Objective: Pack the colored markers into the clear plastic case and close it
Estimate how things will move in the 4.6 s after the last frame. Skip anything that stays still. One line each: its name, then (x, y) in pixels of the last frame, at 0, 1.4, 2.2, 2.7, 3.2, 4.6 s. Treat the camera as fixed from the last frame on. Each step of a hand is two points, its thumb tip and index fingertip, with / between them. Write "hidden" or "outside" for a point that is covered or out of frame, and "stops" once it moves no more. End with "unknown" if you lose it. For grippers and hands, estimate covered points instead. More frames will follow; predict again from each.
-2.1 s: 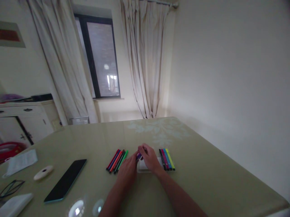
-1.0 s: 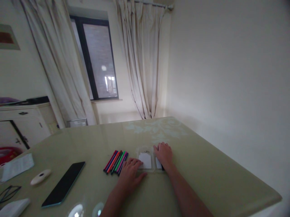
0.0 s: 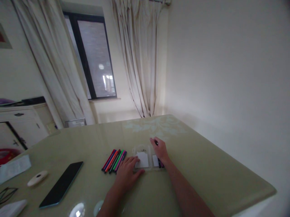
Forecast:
clear plastic case: (149, 159) (149, 159) (149, 159) (149, 159) (153, 158) (174, 154)
yellow marker: hidden hidden (167, 160) (139, 157) (128, 157) (131, 154)
light blue marker: hidden hidden (165, 161) (141, 154) (128, 153) (122, 159)
magenta marker: (161, 163) (124, 154) (122, 152) stops
black marker: (159, 162) (127, 155) hidden hidden hidden (116, 162)
left hand: (142, 169)/(140, 161) (122, 160)/(122, 158) (143, 169)/(140, 161) (139, 162)/(139, 151) (125, 161)/(126, 155) (133, 163)/(137, 159)
right hand: (151, 138)/(154, 145) (158, 142)/(159, 146) (155, 137)/(158, 143) (144, 138)/(146, 148) (156, 148)/(152, 144) (146, 146)/(144, 147)

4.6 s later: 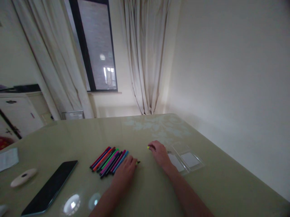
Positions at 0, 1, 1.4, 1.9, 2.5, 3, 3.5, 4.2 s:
yellow marker: (135, 164) (132, 179) stops
light blue marker: (121, 160) (133, 158) (132, 163) (132, 176) stops
magenta marker: (119, 160) (119, 160) (119, 160) (119, 160) (129, 160) (132, 160) (131, 178) (131, 178)
black marker: (114, 163) hidden hidden hidden hidden hidden (120, 157) (137, 159)
magenta marker cap: hidden hidden hidden hidden hidden (150, 144) (148, 153) hidden
left hand: (133, 165)/(137, 161) (131, 159)/(135, 158) (133, 162)/(133, 162) (135, 166)/(133, 167) (126, 160)/(127, 160) (130, 157)/(132, 159) (122, 156)/(121, 158) (136, 159)/(138, 161)
right hand: (149, 148)/(146, 148) (137, 158)/(134, 157) (151, 148)/(148, 148) (150, 152)/(148, 151) (139, 157)/(135, 151) (149, 148)/(145, 147) (149, 154)/(148, 154) (139, 159)/(136, 158)

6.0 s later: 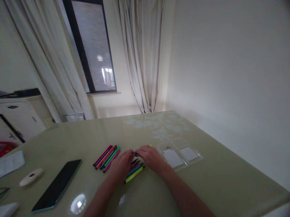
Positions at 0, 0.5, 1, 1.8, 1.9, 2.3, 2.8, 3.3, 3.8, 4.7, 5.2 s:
dark purple marker: (133, 154) (126, 156) (127, 166) stops
pink marker: (111, 162) (116, 157) (119, 154) (121, 152) (123, 154) (124, 164) stops
bright green marker: (112, 157) (112, 157) (112, 157) (116, 152) (117, 151) (118, 150) (133, 153) (119, 150) (122, 161) stops
dark green marker: (108, 159) (108, 159) (108, 159) (108, 159) (108, 159) (108, 159) (108, 159) (111, 154) (113, 151) (133, 154) (122, 153)
dark purple marker cap: hidden (148, 145) (143, 149) stops
pink marker cap: hidden hidden hidden (156, 138) (154, 143) (149, 152) stops
bright green marker cap: hidden hidden hidden hidden hidden hidden hidden (154, 141) (143, 152) stops
left hand: (133, 154)/(135, 157) (127, 154)/(128, 157) (118, 153)/(116, 156) (123, 151)/(123, 155) (123, 152)/(123, 156) (120, 153)/(120, 155) (129, 154)/(129, 155) (118, 150)/(119, 153) (114, 152)/(113, 153) (129, 157)/(132, 159) (121, 152)/(121, 154)
right hand: (136, 156)/(136, 155) (150, 145)/(148, 145) (144, 149)/(143, 149) (153, 141)/(151, 141) (153, 141)/(152, 142) (149, 151)/(150, 151) (139, 153)/(137, 147) (151, 141)/(150, 142) (144, 152)/(143, 153) (135, 157)/(133, 155) (151, 144)/(148, 144)

